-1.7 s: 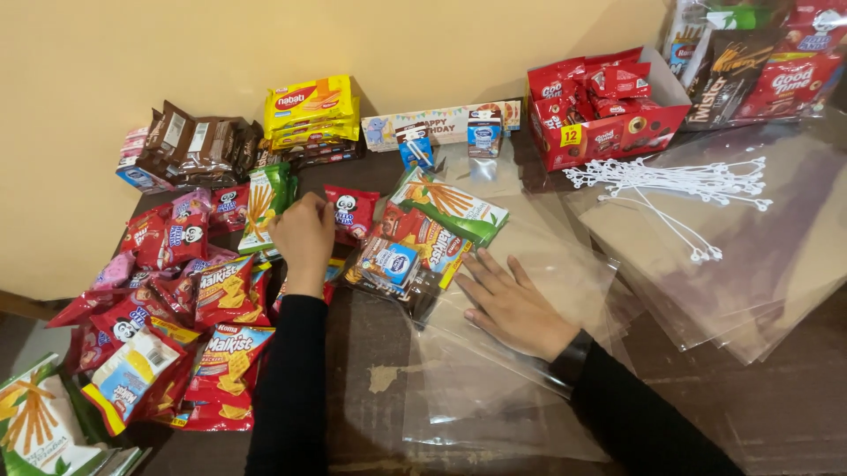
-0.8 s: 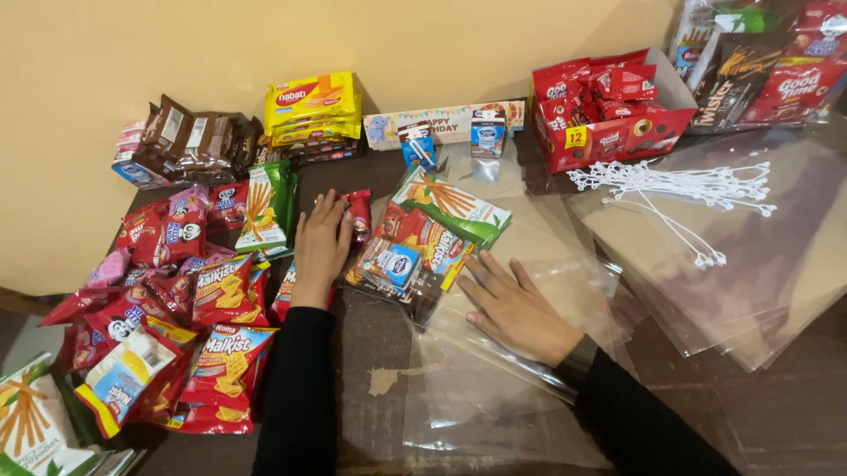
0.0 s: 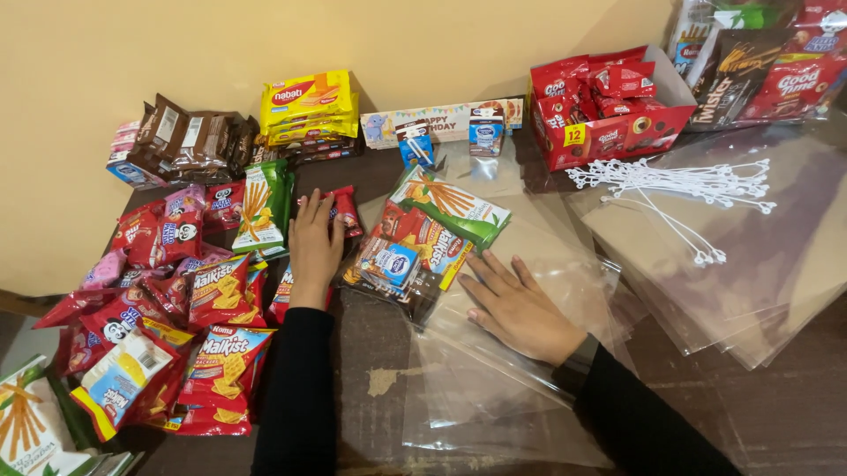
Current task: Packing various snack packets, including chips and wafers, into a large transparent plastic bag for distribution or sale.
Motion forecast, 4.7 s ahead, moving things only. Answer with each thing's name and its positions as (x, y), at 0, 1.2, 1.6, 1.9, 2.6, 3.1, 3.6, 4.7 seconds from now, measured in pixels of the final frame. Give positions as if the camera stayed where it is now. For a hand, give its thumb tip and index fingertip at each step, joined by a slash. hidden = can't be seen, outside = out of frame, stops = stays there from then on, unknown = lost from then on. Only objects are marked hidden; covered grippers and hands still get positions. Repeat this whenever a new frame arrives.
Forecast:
left hand: (340, 218)/(332, 198) (340, 217)/(333, 198) (340, 217)/(334, 199) (340, 218)/(333, 199) (361, 167)/(360, 149) (341, 107)/(341, 101) (340, 105)/(343, 100) (322, 147)/(322, 147)

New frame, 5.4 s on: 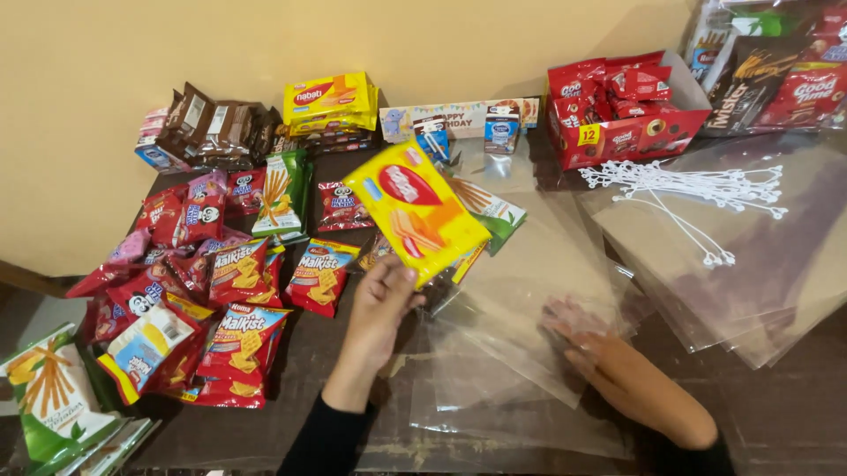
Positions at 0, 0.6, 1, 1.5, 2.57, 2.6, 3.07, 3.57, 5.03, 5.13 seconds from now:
yellow Nabati wafer packet: (417, 213) (584, 341) (685, 380) (689, 414) (624, 363) (630, 364) (652, 356) (611, 354) (511, 282) (506, 278)
left hand: (414, 274)/(412, 262) (557, 422)/(546, 389) (565, 430)/(563, 407) (519, 378)/(529, 372) (528, 394)/(522, 387) (533, 398)/(524, 383) (575, 382)/(559, 321) (585, 341)/(580, 318) (601, 354)/(605, 321) (601, 352)/(606, 319)
right hand: (570, 358)/(543, 321) (668, 421)/(639, 360) (726, 419)/(726, 392) (741, 426)/(725, 389) (680, 381)/(655, 339) (685, 381)/(660, 341) (709, 395)/(689, 346) (650, 381)/(635, 337) (551, 315)/(531, 273) (550, 310)/(534, 272)

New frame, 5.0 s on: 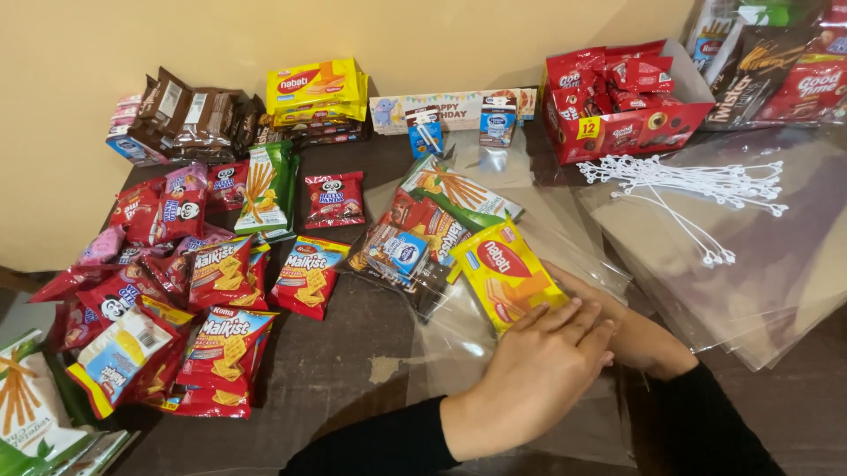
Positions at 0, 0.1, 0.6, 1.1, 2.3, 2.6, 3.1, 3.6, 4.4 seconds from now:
yellow Nabati wafer packet: (510, 278) (505, 274) (477, 253) (463, 234) (436, 223) (436, 224) (440, 225) (439, 225) (453, 231)
left hand: (605, 356)/(609, 321) (606, 354)/(611, 319) (608, 354)/(609, 326) (608, 356)/(606, 338) (610, 361)/(609, 328) (565, 298)/(579, 280) (423, 247)/(414, 215) (393, 233)/(391, 210) (397, 239)/(407, 214)
right hand: (549, 311)/(529, 267) (550, 307)/(533, 267) (517, 269)/(504, 250) (518, 273)/(524, 238) (489, 273)/(479, 225) (491, 281)/(489, 239) (495, 291)/(476, 246) (484, 293)/(465, 247) (481, 304)/(465, 264)

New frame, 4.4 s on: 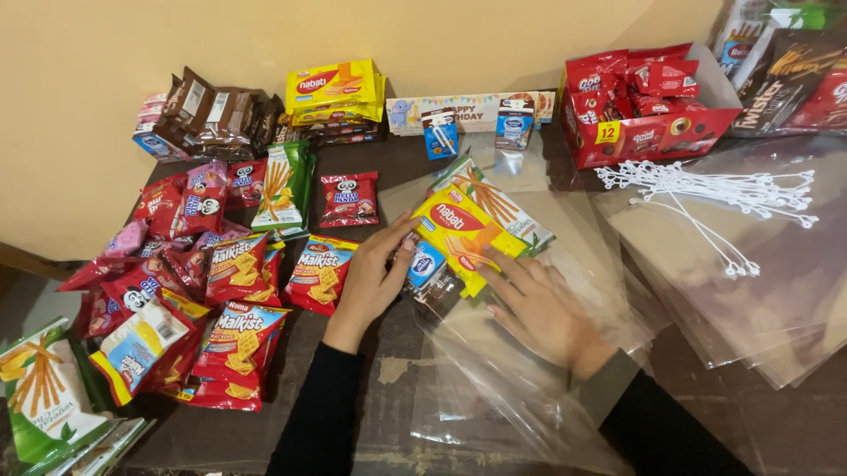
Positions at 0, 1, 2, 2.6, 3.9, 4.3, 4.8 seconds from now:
left hand: (409, 244)/(421, 219) (409, 243)/(409, 218) (418, 246)/(426, 223) (421, 248)/(430, 224) (391, 237)/(404, 205) (382, 231)/(393, 215) (380, 232)/(395, 220)
right hand: (492, 311)/(478, 270) (482, 309)/(466, 269) (490, 309)/(485, 254) (496, 310)/(491, 256) stops

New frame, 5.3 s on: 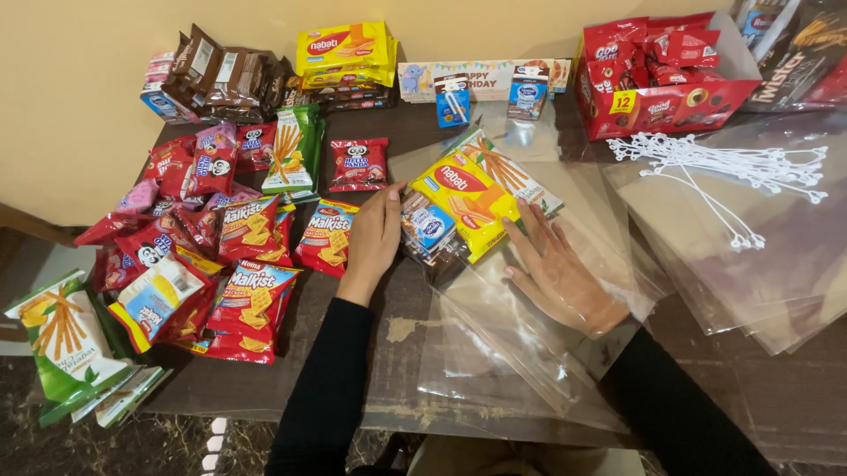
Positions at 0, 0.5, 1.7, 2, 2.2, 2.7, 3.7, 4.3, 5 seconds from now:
yellow Nabati wafer packet: (466, 201) (467, 202) (467, 202) (467, 201) (468, 202) (470, 205) (483, 212) (494, 216) (509, 229)
right hand: (508, 271)/(499, 223) (510, 270)/(500, 223) (509, 272)/(501, 222) (513, 275)/(500, 232) (512, 280)/(493, 236) (515, 275)/(501, 236) (527, 287)/(512, 247) (543, 263)/(533, 246) (554, 249)/(547, 246)

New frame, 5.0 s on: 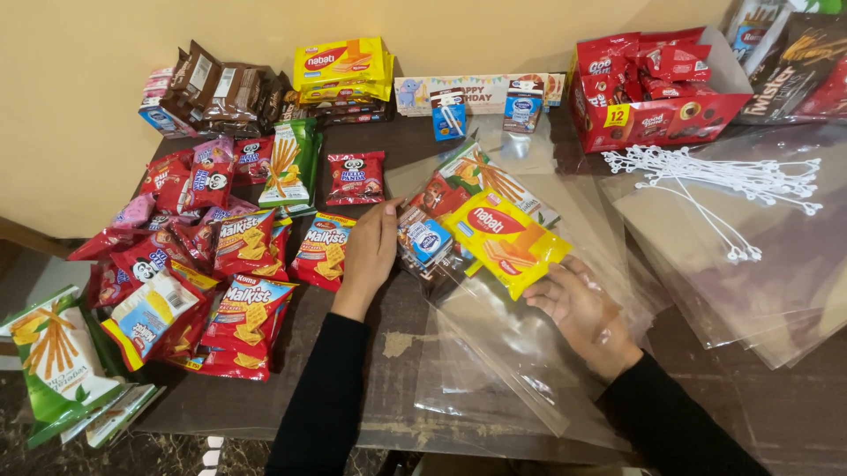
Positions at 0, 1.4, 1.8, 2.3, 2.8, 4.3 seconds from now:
yellow Nabati wafer packet: (506, 242) (501, 241) (500, 240) (523, 235) (532, 238) (504, 235)
left hand: (386, 209)/(406, 201) (400, 211)/(407, 193) stops
right hand: (551, 262)/(544, 259) (546, 268)/(537, 242) (541, 269)/(527, 250) (564, 266)/(562, 240) (584, 260)/(580, 239) (554, 259)/(546, 237)

